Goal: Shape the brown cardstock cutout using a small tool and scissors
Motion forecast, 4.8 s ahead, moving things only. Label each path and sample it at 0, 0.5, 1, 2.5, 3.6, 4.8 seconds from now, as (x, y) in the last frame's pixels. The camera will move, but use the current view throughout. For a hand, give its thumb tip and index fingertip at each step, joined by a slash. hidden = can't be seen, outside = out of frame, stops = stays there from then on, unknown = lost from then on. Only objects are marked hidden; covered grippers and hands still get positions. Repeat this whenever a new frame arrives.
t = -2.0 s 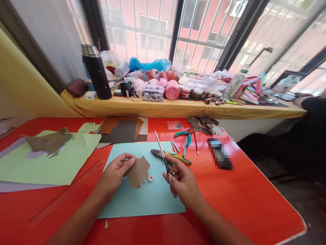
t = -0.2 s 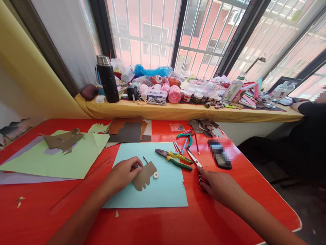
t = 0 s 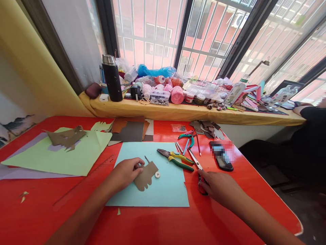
brown cardstock cutout: (145, 176) (144, 184) (144, 183) (151, 171) (155, 162) (153, 165)
small thin metal tool: (147, 160) (146, 160) (145, 162) (153, 165) (155, 164) (154, 162)
left hand: (143, 169)/(144, 168) (140, 175)/(141, 176) (142, 172)/(143, 175) (152, 161)/(149, 162) (152, 163)/(153, 163) (153, 160)/(149, 162)
right hand: (203, 181)/(199, 177) (147, 164)/(150, 163) (149, 163)/(149, 164) (157, 170)/(156, 172) (157, 162)/(158, 169) (157, 162)/(156, 171)

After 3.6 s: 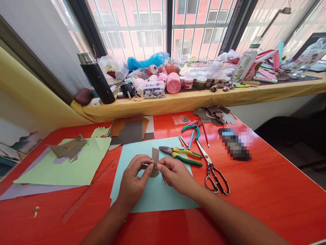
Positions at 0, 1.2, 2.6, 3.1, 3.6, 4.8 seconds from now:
left hand: (151, 165)/(153, 165) (151, 162)/(149, 164) (149, 163)/(152, 164) (149, 161)/(150, 164) (149, 162)/(150, 162) (148, 161)/(148, 160)
right hand: (156, 164)/(159, 171) (155, 164)/(157, 174) (156, 167)/(150, 171) (158, 167)/(155, 170) (156, 165)/(156, 173) (156, 165)/(155, 173)

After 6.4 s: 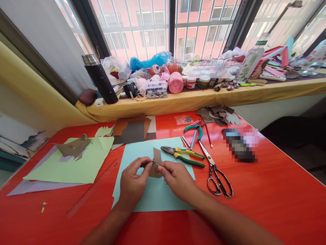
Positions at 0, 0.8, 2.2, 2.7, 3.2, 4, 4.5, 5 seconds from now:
brown cardstock cutout: (156, 164) (159, 160) (155, 157) (157, 159) (160, 160) (158, 160) (159, 161) (155, 161)

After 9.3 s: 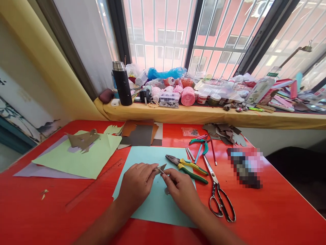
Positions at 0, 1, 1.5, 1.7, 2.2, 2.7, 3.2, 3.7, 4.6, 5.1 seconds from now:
brown cardstock cutout: (159, 169) (161, 170) (162, 170) (158, 171) (158, 171) (158, 172) (149, 164) (141, 158) (154, 182) (163, 174)
small thin metal tool: (161, 171) (161, 171) (162, 172) (161, 170) (159, 174) (160, 173) (161, 171) (154, 171) hidden hidden
left hand: (156, 168)/(159, 166) (155, 168)/(157, 168) (156, 167)/(159, 169) (154, 166)/(157, 168) (151, 169)/(155, 169) (153, 168)/(158, 168) (146, 157)/(148, 160) (137, 154)/(138, 148) (155, 164)/(154, 170) (160, 172)/(158, 161)
right hand: (164, 175)/(160, 178) (162, 174)/(159, 176) (162, 173)/(161, 179) (162, 171)/(160, 179) (158, 178)/(158, 183) (159, 177)/(159, 184) (162, 176)/(161, 182) (158, 173)/(157, 175) (165, 162)/(163, 167) (167, 168)/(170, 176)

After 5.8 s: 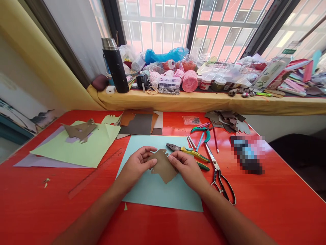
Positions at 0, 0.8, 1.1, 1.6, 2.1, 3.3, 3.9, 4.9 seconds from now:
brown cardstock cutout: (164, 166) (162, 169) (160, 167) (161, 173) (158, 157) (176, 183) (168, 180) (172, 180)
left hand: (158, 158)/(157, 151) (158, 158)/(157, 152) (154, 153)/(154, 150) (158, 156)/(159, 152) (153, 152)/(151, 154) (161, 173)/(162, 173) (151, 155)/(151, 157) (150, 156)/(148, 158)
right hand: (168, 155)/(170, 164) (167, 156)/(169, 163) (168, 155)/(169, 163) (165, 158)/(167, 164) (164, 160)/(167, 165) (178, 173)/(181, 179) (170, 172)/(170, 175) (199, 181)/(196, 186)

